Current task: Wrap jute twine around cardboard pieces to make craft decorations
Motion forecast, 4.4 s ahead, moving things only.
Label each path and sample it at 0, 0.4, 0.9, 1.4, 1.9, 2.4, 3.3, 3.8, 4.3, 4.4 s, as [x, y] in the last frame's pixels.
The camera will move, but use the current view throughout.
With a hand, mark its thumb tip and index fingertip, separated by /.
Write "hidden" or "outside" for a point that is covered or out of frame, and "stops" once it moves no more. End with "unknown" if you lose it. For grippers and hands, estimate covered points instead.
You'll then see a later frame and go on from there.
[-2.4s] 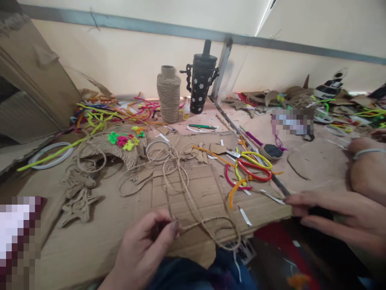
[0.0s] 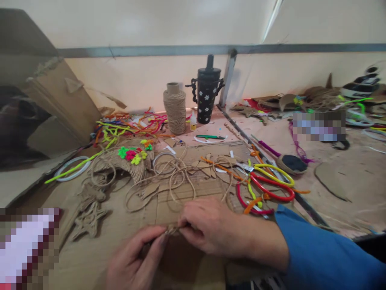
carved wooden stick with holes: [233, 133] [233, 133] [233, 133] [230, 131] [183, 162] [96, 253] [143, 244] [159, 235] [149, 234] [148, 232]
loose length of jute twine: [180, 189] [176, 187] [182, 188] [182, 185] [176, 187] [164, 184] [172, 184] [167, 180] [173, 183] [173, 183]
right hand: [182, 226]/[184, 232] [181, 231]/[177, 236] [225, 142]/[224, 144] [237, 136]/[241, 135] [203, 169]/[202, 170] [161, 214]/[159, 217] [177, 210]/[168, 214] [169, 220]/[174, 222] [174, 205]/[172, 205] [173, 206]/[172, 206]

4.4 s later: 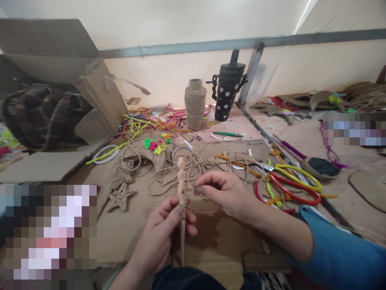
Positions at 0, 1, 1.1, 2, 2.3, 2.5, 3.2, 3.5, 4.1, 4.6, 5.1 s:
carved wooden stick with holes: [182, 203] [179, 201] [179, 201] [182, 209] [184, 216] [188, 217] [205, 172] [208, 174] [201, 177] stops
loose length of jute twine: [194, 171] [192, 175] [192, 175] [187, 175] [186, 175] [188, 175] [194, 176] [195, 175] stops
left hand: [187, 203]/[187, 207] [187, 205]/[185, 207] [187, 205]/[186, 207] [190, 205]/[192, 202] [189, 206]/[197, 205] [182, 204]/[189, 210] [184, 203]/[192, 203] [184, 203]/[189, 210] [183, 209]/[191, 210] [185, 210]/[191, 218] [189, 209]/[191, 220]
right hand: [195, 191]/[193, 191] [195, 192]/[194, 194] [195, 192]/[194, 194] [189, 193]/[192, 195] [188, 194]/[194, 202] [189, 193]/[195, 202] [219, 150]/[220, 156] [224, 149]/[227, 154] [220, 148]/[225, 157] [217, 151]/[223, 160] [218, 152]/[222, 159]

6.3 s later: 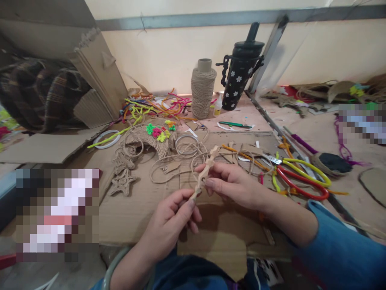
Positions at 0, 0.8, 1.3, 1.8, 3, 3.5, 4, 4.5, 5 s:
carved wooden stick with holes: [200, 187] [191, 183] [165, 174] [188, 182] [176, 174] [179, 174] [181, 178] [188, 181] [193, 183]
loose length of jute twine: [194, 161] [191, 161] [198, 163] [200, 160] [200, 164] [199, 163] [199, 163] [200, 164] [203, 163]
left hand: [196, 197]/[201, 198] [191, 196]/[193, 196] [171, 182]/[173, 180] [188, 192]/[192, 196] [179, 190]/[181, 195] [180, 188]/[183, 177] [191, 195]/[187, 182] [194, 202]/[192, 184] [197, 206]/[195, 188]
right hand: [203, 182]/[194, 175] [206, 180]/[200, 180] [209, 190]/[206, 196] [204, 186]/[197, 181] [195, 202]/[190, 208] [206, 190]/[204, 197] [205, 193]/[204, 199] [202, 198]/[201, 204] [201, 200]/[201, 206]

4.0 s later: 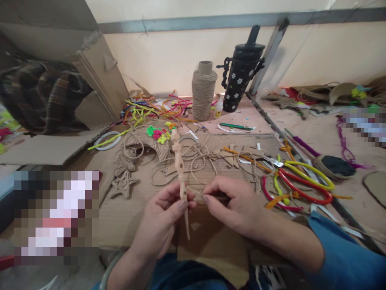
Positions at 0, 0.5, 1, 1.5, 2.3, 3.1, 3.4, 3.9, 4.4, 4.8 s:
carved wooden stick with holes: [182, 181] [188, 184] [194, 186] [196, 186] [195, 184] [204, 184] [207, 184] [209, 185] [208, 183] [208, 189]
left hand: [191, 199]/[188, 185] [195, 206]/[192, 187] [198, 210]/[196, 191] [200, 210]/[198, 192] [199, 207]/[195, 198] [201, 208]/[200, 207] [190, 205]/[198, 204] [191, 201]/[197, 207] [192, 201]/[193, 198] [170, 192]/[175, 196]
right hand: [206, 196]/[205, 203] [202, 202]/[202, 208] [202, 204]/[202, 210] [203, 203]/[202, 211] [202, 200]/[198, 205] [198, 201]/[200, 205] [200, 198]/[201, 204] stops

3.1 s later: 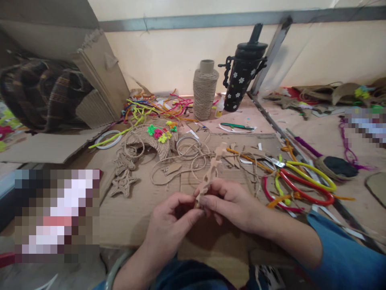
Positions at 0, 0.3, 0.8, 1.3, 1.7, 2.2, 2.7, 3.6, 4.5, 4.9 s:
carved wooden stick with holes: [205, 184] [208, 184] [210, 184] [209, 183] [208, 189] [205, 186] [202, 188] [187, 180] [156, 179] [149, 177]
left hand: [201, 208]/[200, 207] [191, 204]/[199, 204] [192, 201]/[197, 207] [192, 200]/[193, 198] [171, 191]/[176, 196] [195, 199]/[200, 205] [193, 199]/[195, 201] [177, 192]/[177, 198] [177, 195]/[171, 200] [172, 196]/[170, 190]
right hand: [198, 201]/[200, 204] [201, 197]/[202, 204] [201, 198]/[202, 203] [202, 195]/[203, 200] [201, 197]/[203, 202] [198, 197]/[194, 200] [203, 203]/[198, 208] [203, 200]/[199, 203] [200, 206]/[197, 211] [204, 194]/[206, 205]

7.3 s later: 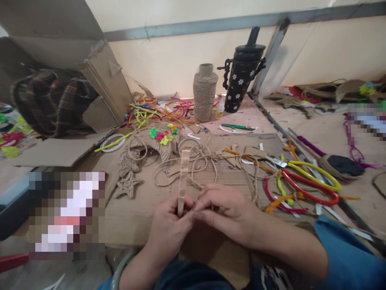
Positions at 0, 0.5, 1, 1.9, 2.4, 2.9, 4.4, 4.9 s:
carved wooden stick with holes: [182, 193] [176, 192] [205, 196] [177, 181] [189, 186] hidden [190, 186] [176, 181]
loose length of jute twine: [199, 167] [199, 167] [200, 166] [197, 168] [207, 167] [207, 165] [205, 168] [200, 172]
left hand: [202, 207]/[192, 214] [195, 204]/[190, 202] [199, 206]/[201, 206] [189, 192]/[187, 200] [193, 203]/[192, 204] unknown
right hand: [196, 211]/[196, 216] [200, 204]/[199, 213] [207, 215]/[208, 213] [206, 203]/[214, 212] [204, 207]/[203, 210] [204, 232]/[218, 226] [208, 230]/[219, 226] [222, 231]/[231, 222]

